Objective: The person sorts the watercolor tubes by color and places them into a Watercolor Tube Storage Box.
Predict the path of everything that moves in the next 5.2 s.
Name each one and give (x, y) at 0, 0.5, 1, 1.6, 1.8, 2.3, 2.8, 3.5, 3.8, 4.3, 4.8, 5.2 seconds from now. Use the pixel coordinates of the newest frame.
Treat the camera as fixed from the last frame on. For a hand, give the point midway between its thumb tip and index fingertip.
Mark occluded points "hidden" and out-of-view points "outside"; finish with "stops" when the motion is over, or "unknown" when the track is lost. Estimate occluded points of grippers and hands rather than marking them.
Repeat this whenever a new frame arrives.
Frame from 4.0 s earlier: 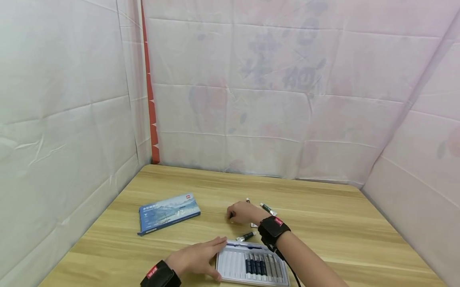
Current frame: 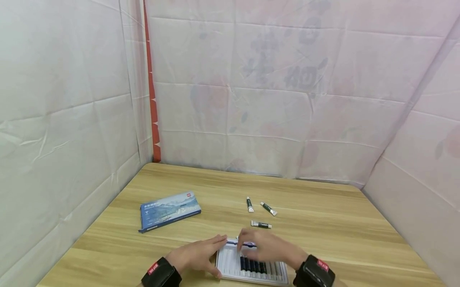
dark green paint tube: (268, 208) (265, 204) (264, 205) (260, 208) (258, 213) (249, 234) (238, 253) (233, 263) (239, 265) stops
right hand: (248, 254) (273, 207) (272, 210) (267, 213) (263, 218) (253, 241) (240, 260) (238, 269) (243, 271) (243, 273) (243, 263) (251, 237)

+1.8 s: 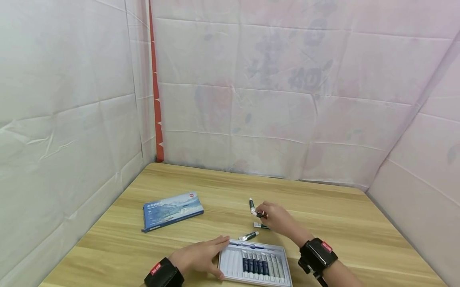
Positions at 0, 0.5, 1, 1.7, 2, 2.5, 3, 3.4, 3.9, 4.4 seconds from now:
dark green paint tube: (261, 214) (252, 236) (240, 255) (235, 265) (241, 267) stops
right hand: (266, 220) (255, 243) (242, 262) (240, 271) (246, 273) (245, 275) (246, 265) (254, 239) (253, 233) (254, 240)

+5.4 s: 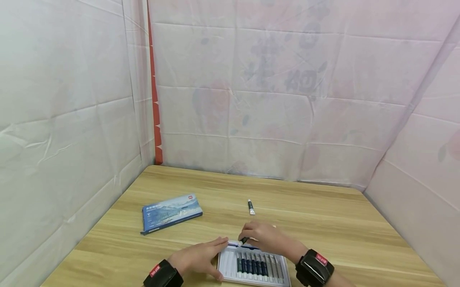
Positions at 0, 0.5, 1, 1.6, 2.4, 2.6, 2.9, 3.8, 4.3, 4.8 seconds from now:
dark green paint tube: (244, 240) (237, 255) (232, 268) (235, 266) stops
dark green paint tube: (251, 206) (251, 206) (251, 206) (251, 206) (251, 206) (251, 206) (251, 207) (248, 206) (238, 217) (233, 240)
right hand: (250, 246) (241, 262) (237, 274) (239, 273) (244, 224) (252, 206) (256, 203) (255, 209) (244, 222) (238, 246)

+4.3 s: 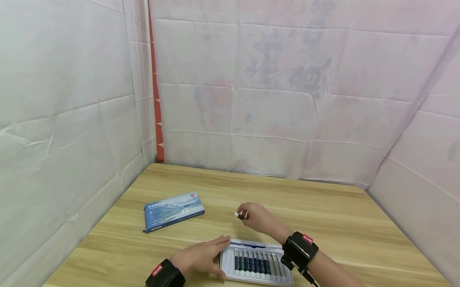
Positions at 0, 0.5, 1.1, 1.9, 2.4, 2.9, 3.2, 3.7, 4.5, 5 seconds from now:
dark green paint tube: (241, 216) (235, 239) (234, 267) (233, 266) (233, 266) stops
right hand: (247, 221) (241, 245) (237, 269) (237, 273) (237, 272) (236, 271) (235, 271) (255, 232) (271, 229) (274, 231)

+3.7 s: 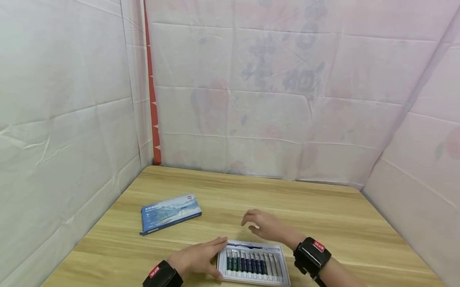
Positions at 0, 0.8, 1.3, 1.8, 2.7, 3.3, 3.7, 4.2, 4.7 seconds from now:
dark green paint tube: (264, 226) (262, 225) (258, 232) (257, 231) (235, 249) (224, 267) stops
right hand: (252, 232) (267, 230) (270, 232) (261, 238) (241, 253) (228, 268) stops

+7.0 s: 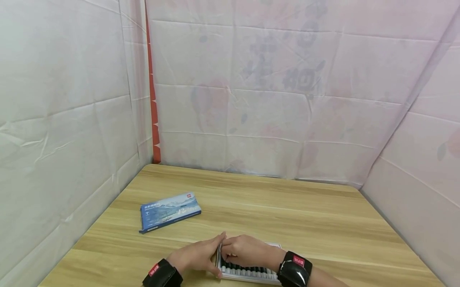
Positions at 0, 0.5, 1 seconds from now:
right hand: (231, 265) (233, 278) (242, 265)

